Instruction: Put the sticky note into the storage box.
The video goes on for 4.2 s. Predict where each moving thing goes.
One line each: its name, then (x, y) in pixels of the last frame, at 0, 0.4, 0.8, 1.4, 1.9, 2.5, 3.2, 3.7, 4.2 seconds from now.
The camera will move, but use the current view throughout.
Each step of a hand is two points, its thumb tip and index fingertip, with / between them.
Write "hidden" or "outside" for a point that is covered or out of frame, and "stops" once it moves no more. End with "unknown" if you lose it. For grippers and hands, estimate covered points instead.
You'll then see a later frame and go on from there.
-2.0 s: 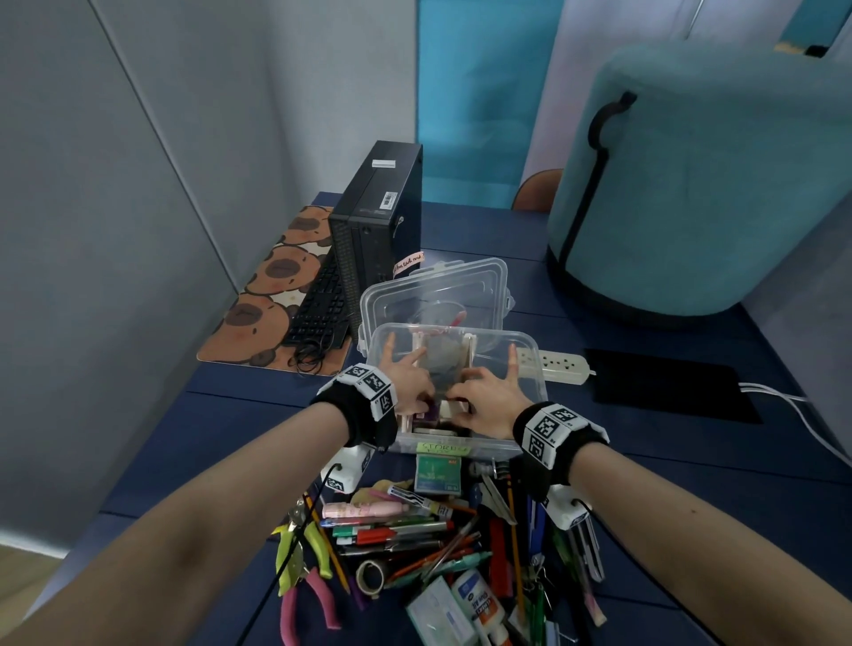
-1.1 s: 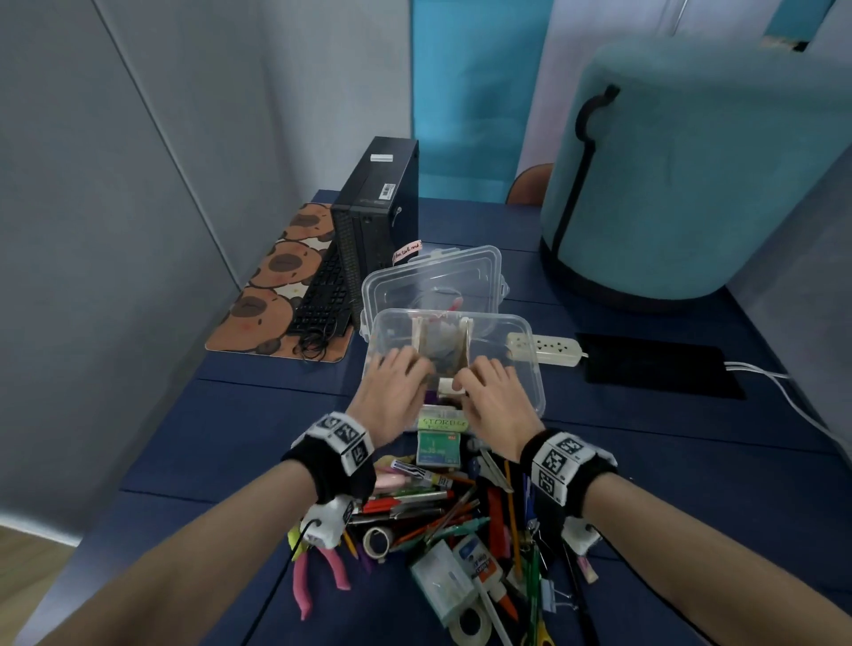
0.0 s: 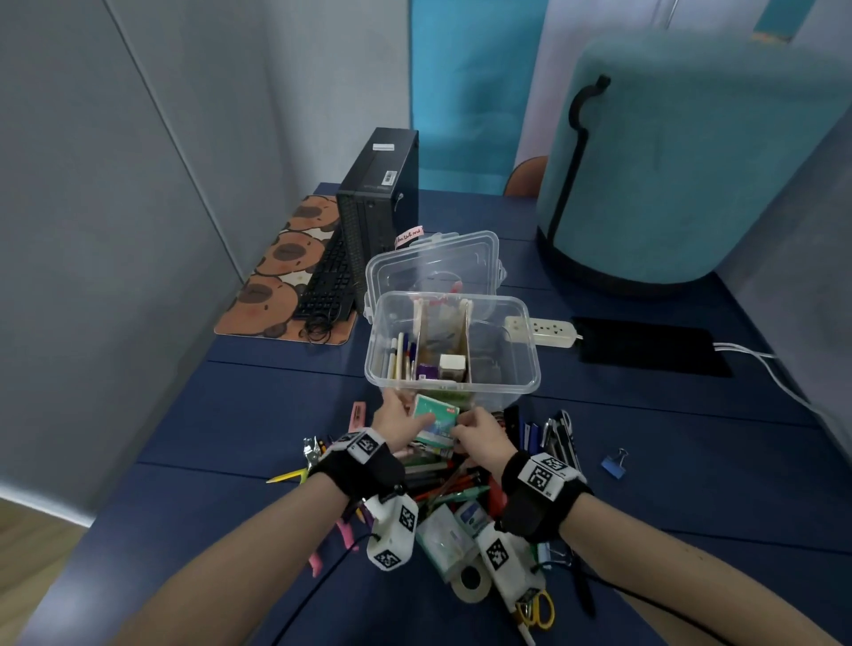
green sticky note pack: (435, 418) (414, 446) (395, 429) (424, 404) (426, 422) (438, 330) hidden hidden hidden
green and white sticky note pack: (446, 539) (431, 542) (457, 505) (464, 407) (440, 404) (455, 317) (431, 338) (431, 343) hidden
left hand: (432, 414)/(405, 402) (410, 440)/(408, 425) (385, 423)/(396, 413) (436, 368)/(442, 388) (457, 394)/(437, 385) (452, 282)/(460, 303) (426, 374)/(410, 331) (427, 373)/(412, 336) (428, 374)/(413, 344)
right hand: (451, 428)/(454, 423) (429, 582)/(435, 510) (461, 491)/(470, 492) (486, 377)/(460, 401) (439, 438)/(441, 381) (444, 344)/(449, 307) (442, 349)/(440, 327) (439, 357)/(439, 350) (425, 337)/(430, 351)

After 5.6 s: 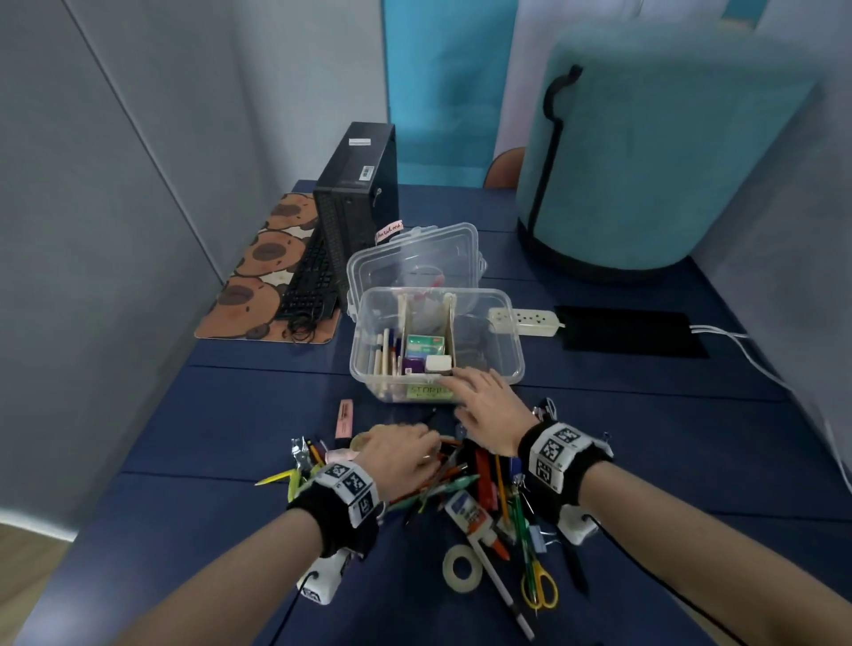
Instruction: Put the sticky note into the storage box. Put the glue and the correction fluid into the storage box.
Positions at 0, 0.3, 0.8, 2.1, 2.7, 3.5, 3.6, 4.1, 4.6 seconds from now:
large glue bottle with orange cap: (471, 518) (471, 518) (457, 510) (468, 431) (449, 462) (459, 430) (463, 416) (482, 314) (441, 300)
left hand: (441, 456)/(433, 446) (427, 499)/(435, 469) (361, 444)/(357, 439) (417, 481)/(422, 469) (387, 439)/(398, 421) (379, 434)/(391, 416) (417, 430)/(421, 400) (422, 323)/(409, 315) (427, 308)/(425, 299)
right hand: (459, 410)/(441, 377) (460, 501)/(460, 488) (464, 524)/(468, 490) (456, 451)/(466, 440) (445, 477)/(456, 463) (451, 441)/(462, 435) (454, 430)/(463, 424) (473, 319)/(472, 308) (449, 291)/(443, 287)

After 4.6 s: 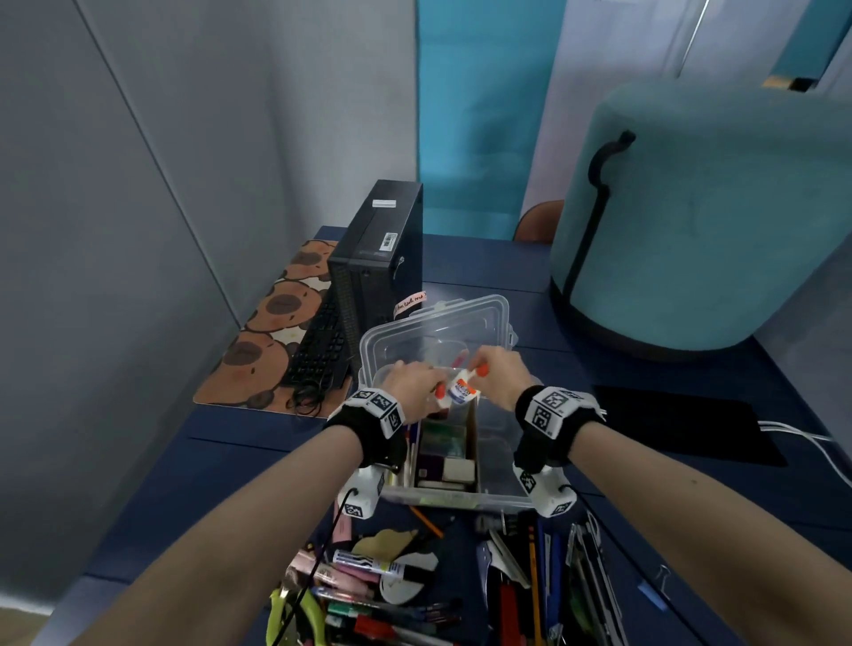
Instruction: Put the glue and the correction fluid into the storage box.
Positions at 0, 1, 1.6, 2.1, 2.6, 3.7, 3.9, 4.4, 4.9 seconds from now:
large glue bottle with orange cap: (465, 385) hidden hidden hidden hidden (458, 416) stops
small white bottle with orange cap: (442, 394) hidden hidden hidden hidden (459, 403) stops
yellowish correction tape dispenser: (383, 543) (383, 543) (383, 543) (383, 543) (383, 543) (383, 543) (383, 543) (397, 542) (404, 544)
left hand: (448, 396)/(446, 383) (441, 398)/(434, 399) (443, 399)/(437, 396) (456, 409)/(453, 409) (455, 410)/(451, 410) (403, 549)/(402, 526) (382, 575)/(403, 540) (381, 552)/(378, 520) (386, 544)/(385, 520)
right hand: (474, 378)/(468, 372) (445, 391)/(446, 381) (448, 381)/(444, 381) (457, 390)/(461, 387) (460, 391)/(464, 395) (428, 589)/(420, 565) (419, 626)/(409, 570) (439, 589)/(419, 550) (438, 599)/(431, 553)

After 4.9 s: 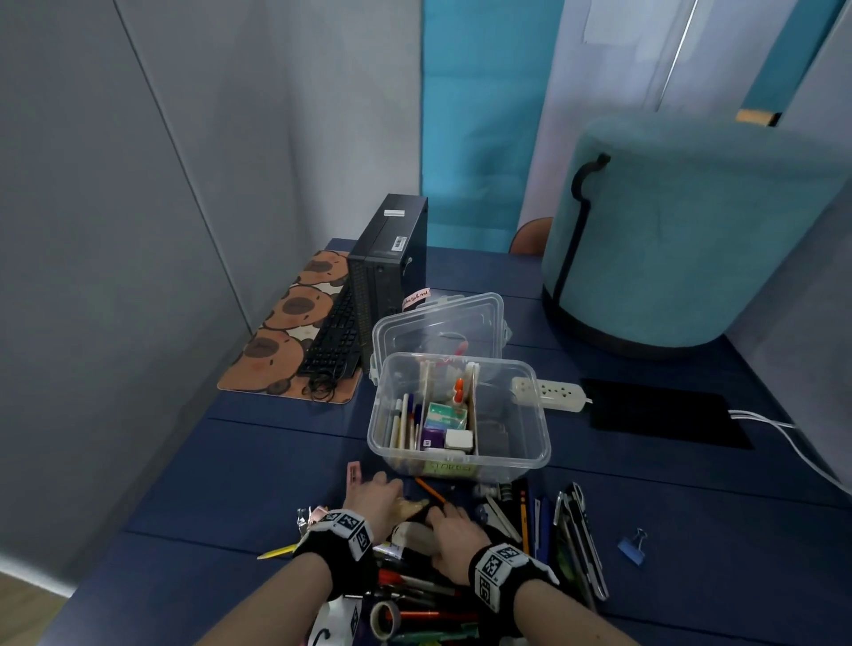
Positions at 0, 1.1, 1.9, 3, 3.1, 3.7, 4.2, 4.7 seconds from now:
white correction tape dispenser: (414, 538) (421, 462) (460, 371) hidden hidden hidden hidden hidden
yellowish correction tape dispenser: (410, 507) (444, 466) (467, 377) hidden hidden hidden hidden hidden
left hand: (394, 507)/(393, 488) (431, 461)/(436, 443) (398, 412)/(390, 376) (382, 413)/(384, 382) (383, 413)/(384, 382) (385, 415)/(384, 383) (385, 417)/(382, 380) (413, 461)/(440, 448)
right hand: (440, 553)/(434, 516) (442, 453)/(450, 441) (464, 364)/(472, 376) (434, 375)/(437, 372) (433, 374)/(433, 369) (440, 382)/(433, 375) (438, 379)/(433, 372) (487, 464)/(481, 453)

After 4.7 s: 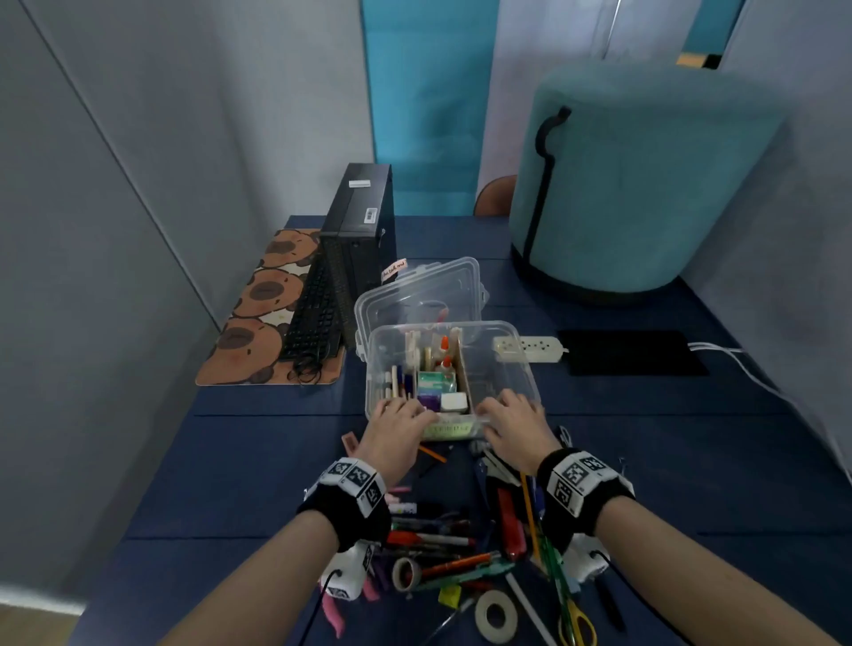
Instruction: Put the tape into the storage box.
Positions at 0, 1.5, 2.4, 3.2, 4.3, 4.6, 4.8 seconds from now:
wide flat white tape roll: (495, 617) (477, 450) (431, 382) hidden hidden hidden hidden
small tape roll: (406, 574) (422, 532) (399, 379) hidden (432, 382) stops
left hand: (414, 428)/(438, 413) (431, 547)/(425, 510) (416, 387)/(404, 369) (432, 381)/(445, 356) (437, 595)/(421, 567) (429, 620)/(444, 577) (431, 618)/(444, 578)
right hand: (484, 421)/(477, 412) (466, 435)/(470, 419) (454, 379)/(439, 370) (471, 357)/(463, 359) (503, 572)/(495, 559) (510, 590)/(498, 575) (512, 581)/(505, 577)

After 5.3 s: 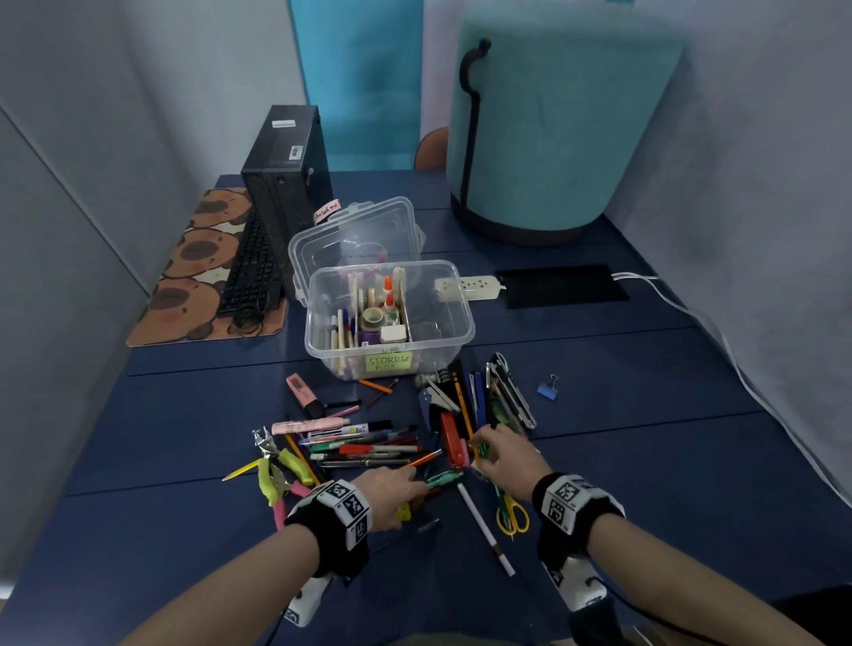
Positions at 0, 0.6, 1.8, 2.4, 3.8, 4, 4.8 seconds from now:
small yellow sharpener: (403, 512) (401, 444) hidden (354, 301) (356, 298) (356, 301) (370, 304)
small pink sharpener: hidden hidden (535, 470) (469, 327) hidden hidden (389, 312)
left hand: (397, 519)/(414, 493) (409, 452)/(411, 432) (456, 474)/(466, 472) (357, 315)/(367, 290) (360, 298)/(366, 287) (360, 300)/(365, 288) (370, 309)/(362, 279)
right hand: (479, 457)/(471, 445) (460, 452)/(465, 431) (516, 443)/(514, 447) (472, 334)/(465, 312) (390, 293)/(388, 301) (391, 300)/(390, 304) (364, 294)/(364, 298)

